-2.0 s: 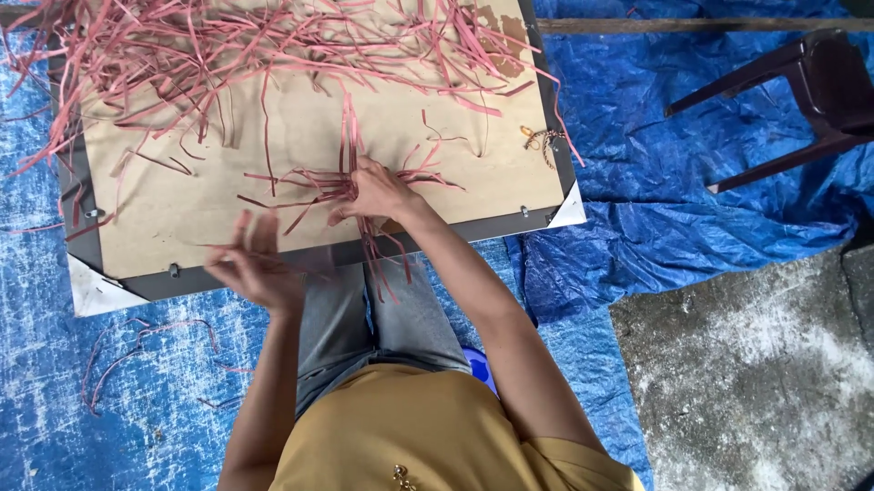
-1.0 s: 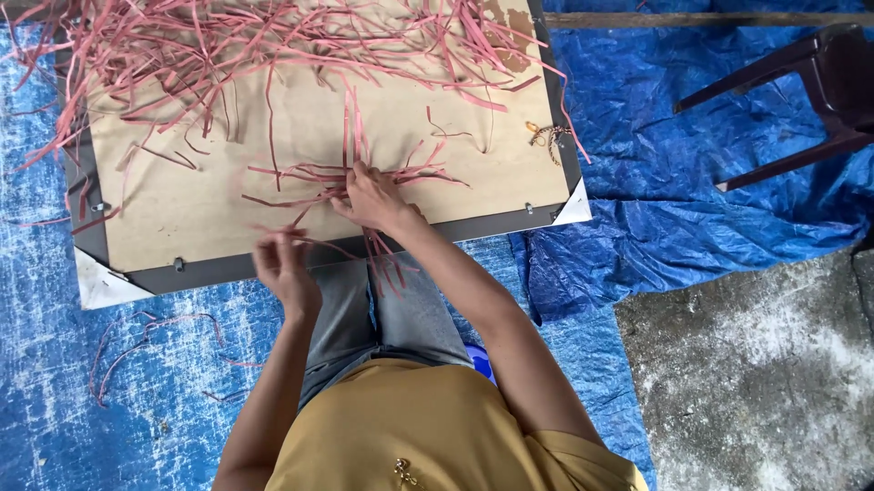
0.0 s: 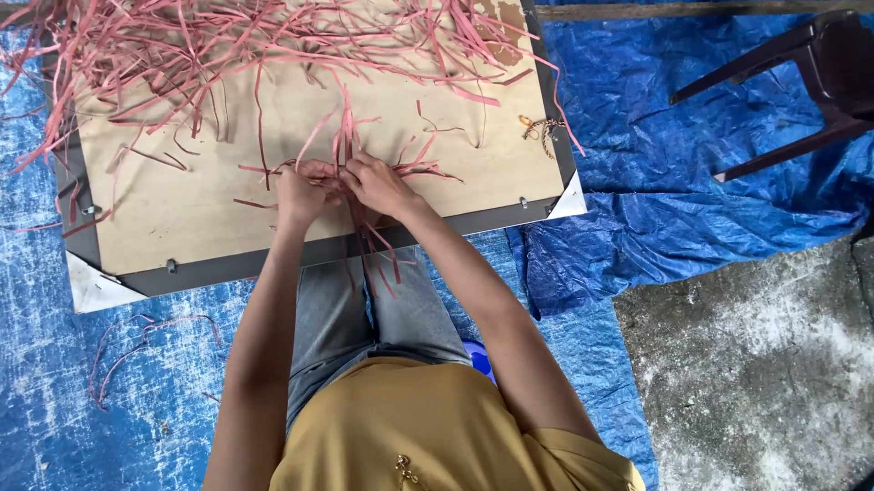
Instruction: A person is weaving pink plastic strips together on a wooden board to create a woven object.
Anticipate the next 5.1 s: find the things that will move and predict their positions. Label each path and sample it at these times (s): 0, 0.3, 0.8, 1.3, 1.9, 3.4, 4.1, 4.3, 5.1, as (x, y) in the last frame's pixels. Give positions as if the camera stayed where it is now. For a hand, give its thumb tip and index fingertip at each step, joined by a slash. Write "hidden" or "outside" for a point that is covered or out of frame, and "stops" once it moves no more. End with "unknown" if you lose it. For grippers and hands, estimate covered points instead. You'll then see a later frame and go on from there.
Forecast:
single pink plastic strip: (300, 164) (292, 158) (297, 163) (330, 159) (326, 159) (321, 158) hidden hidden hidden
left hand: (336, 181)/(338, 176) (334, 179)/(333, 173) (313, 171)/(327, 166) (341, 184)/(336, 172) (310, 183)/(310, 185) (309, 171)/(309, 163) (314, 172)/(312, 165) (315, 170)/(316, 160) (313, 170)/(309, 167)
right hand: (343, 173)/(353, 179) (339, 180)/(346, 175) (333, 188)/(335, 168) (334, 188)/(341, 169) (336, 188)/(337, 173) (339, 182)/(330, 172) (343, 179)/(329, 163) (347, 179)/(332, 165) (333, 191)/(320, 156)

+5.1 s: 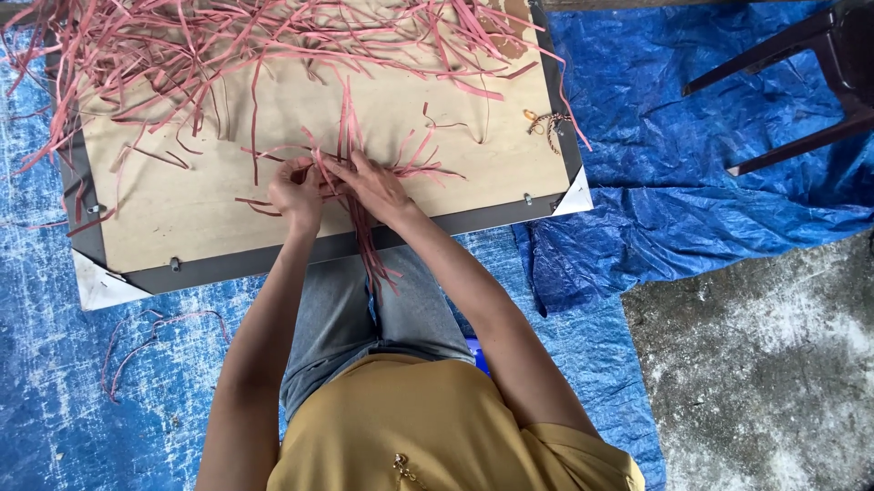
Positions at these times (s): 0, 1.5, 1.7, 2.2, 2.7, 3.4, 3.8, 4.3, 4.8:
left hand: (316, 167)/(311, 165) (321, 165)/(322, 158) (320, 166)/(320, 159) (324, 169)/(332, 164) (322, 165)/(327, 156) (303, 158)/(303, 149) (332, 198)/(326, 198) (344, 208)/(336, 190) (331, 174)/(345, 167)
right hand: (336, 189)/(322, 154) (354, 175)/(336, 156) (355, 176)/(334, 153) (358, 178)/(341, 154) (343, 179)/(334, 164) (353, 175)/(342, 170) (338, 189)/(334, 166) (344, 184)/(329, 166) (335, 196)/(342, 167)

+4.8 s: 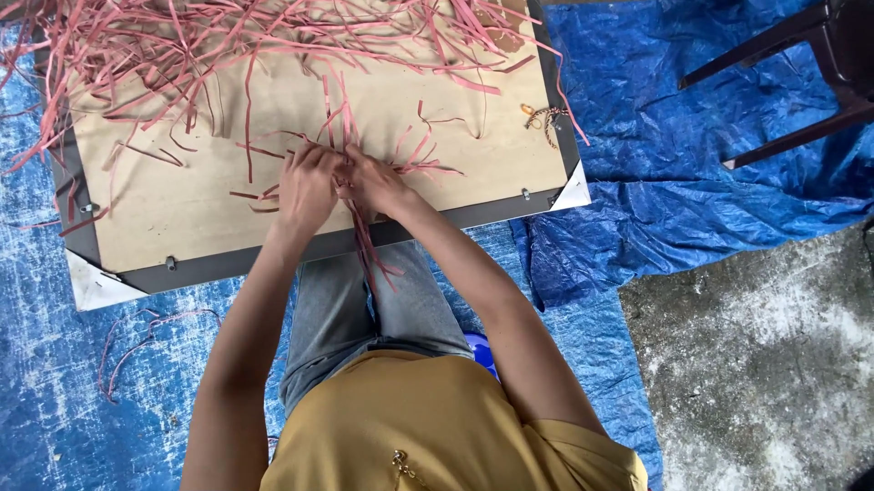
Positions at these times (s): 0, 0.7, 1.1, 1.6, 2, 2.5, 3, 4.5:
left hand: (326, 171)/(340, 164) (324, 160)/(312, 160) (318, 167)/(304, 170) (312, 164)/(294, 162) (302, 166)/(301, 166) (314, 166)/(309, 153) (323, 166)/(320, 170) (339, 162)/(335, 172)
right hand: (330, 193)/(337, 163) (346, 179)/(350, 180) (354, 176)/(353, 181) (333, 192)/(341, 172) (336, 195)/(323, 173) (334, 196)/(319, 175) (332, 195)/(336, 177) (330, 197)/(333, 179)

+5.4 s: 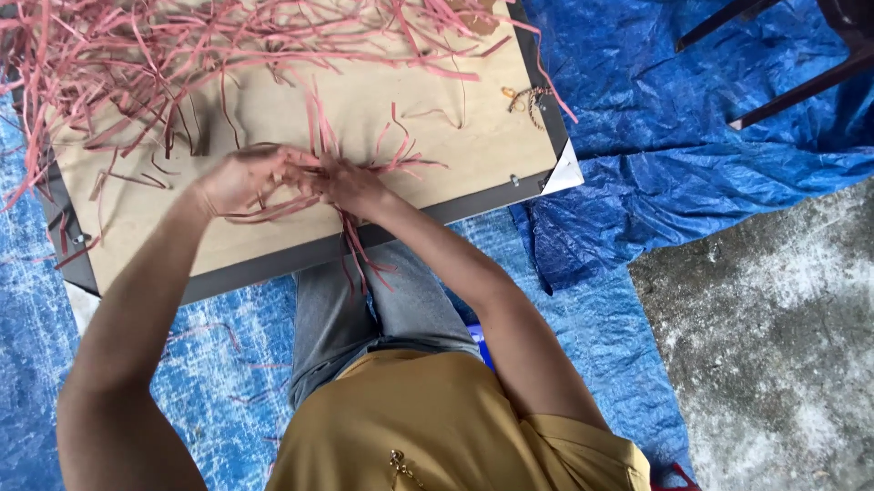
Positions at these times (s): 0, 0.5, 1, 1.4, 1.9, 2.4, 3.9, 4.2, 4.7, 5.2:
left hand: (289, 156)/(321, 163) (274, 172)/(263, 174) (289, 175)/(272, 182) (299, 172)/(279, 174) (295, 177)/(289, 174) (303, 170)/(314, 172) (279, 159)/(290, 159) (288, 162)/(290, 165) (322, 199)/(302, 177) (352, 213)/(346, 194)
right hand: (314, 201)/(315, 180) (319, 201)/(309, 181) (326, 183)/(304, 173) (334, 177)/(298, 171) (332, 179)/(300, 174) (326, 186)/(315, 185) (320, 201)/(307, 175) (320, 201)/(304, 174) (334, 177)/(312, 161) (319, 201)/(310, 176)

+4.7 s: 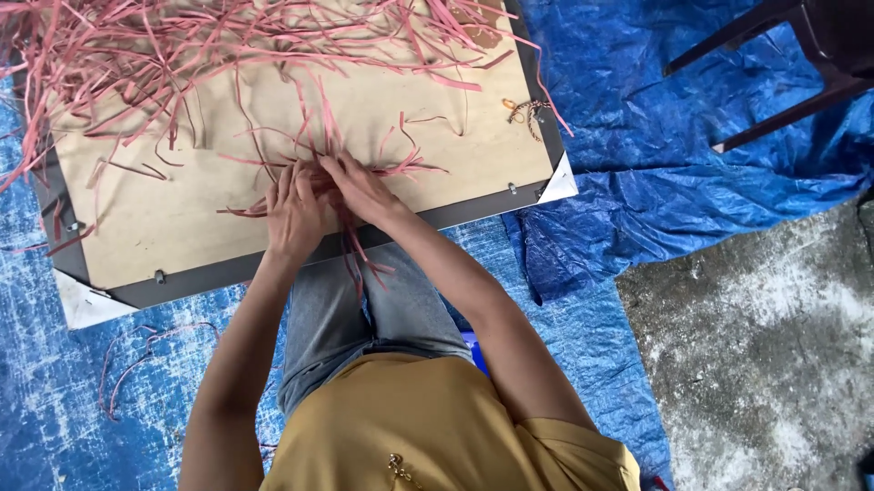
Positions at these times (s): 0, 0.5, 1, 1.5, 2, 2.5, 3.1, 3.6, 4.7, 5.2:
left hand: (324, 197)/(306, 174) (356, 210)/(351, 191) (345, 204)/(336, 184) (320, 189)/(307, 167) (325, 176)/(313, 152) (298, 173)/(296, 170) (288, 142)/(294, 137) (277, 170)/(286, 171) (315, 148)/(309, 143) (316, 149)/(312, 141)
right hand: (337, 177)/(316, 160) (321, 199)/(313, 174) (323, 201)/(315, 180) (324, 200)/(314, 179) (333, 185)/(328, 167) (319, 209)/(316, 186) (317, 204)/(318, 184) (321, 204)/(315, 181) stops

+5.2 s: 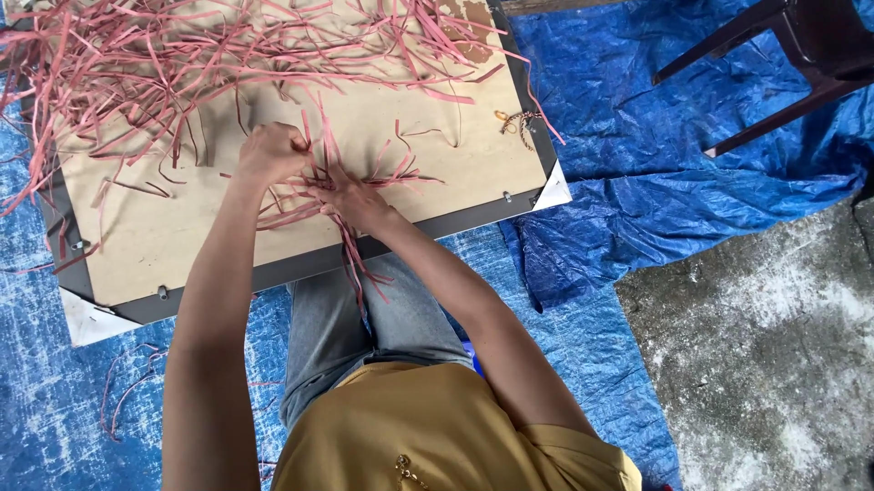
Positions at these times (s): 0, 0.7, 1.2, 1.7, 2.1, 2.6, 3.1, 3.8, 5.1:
left hand: (312, 160)/(307, 153) (317, 169)/(311, 154) (322, 169)/(328, 169) (316, 158)/(318, 153) (299, 154)/(308, 156) (280, 177)/(300, 165) (298, 163)/(299, 155) (292, 176)/(302, 166) (280, 168)/(275, 166)

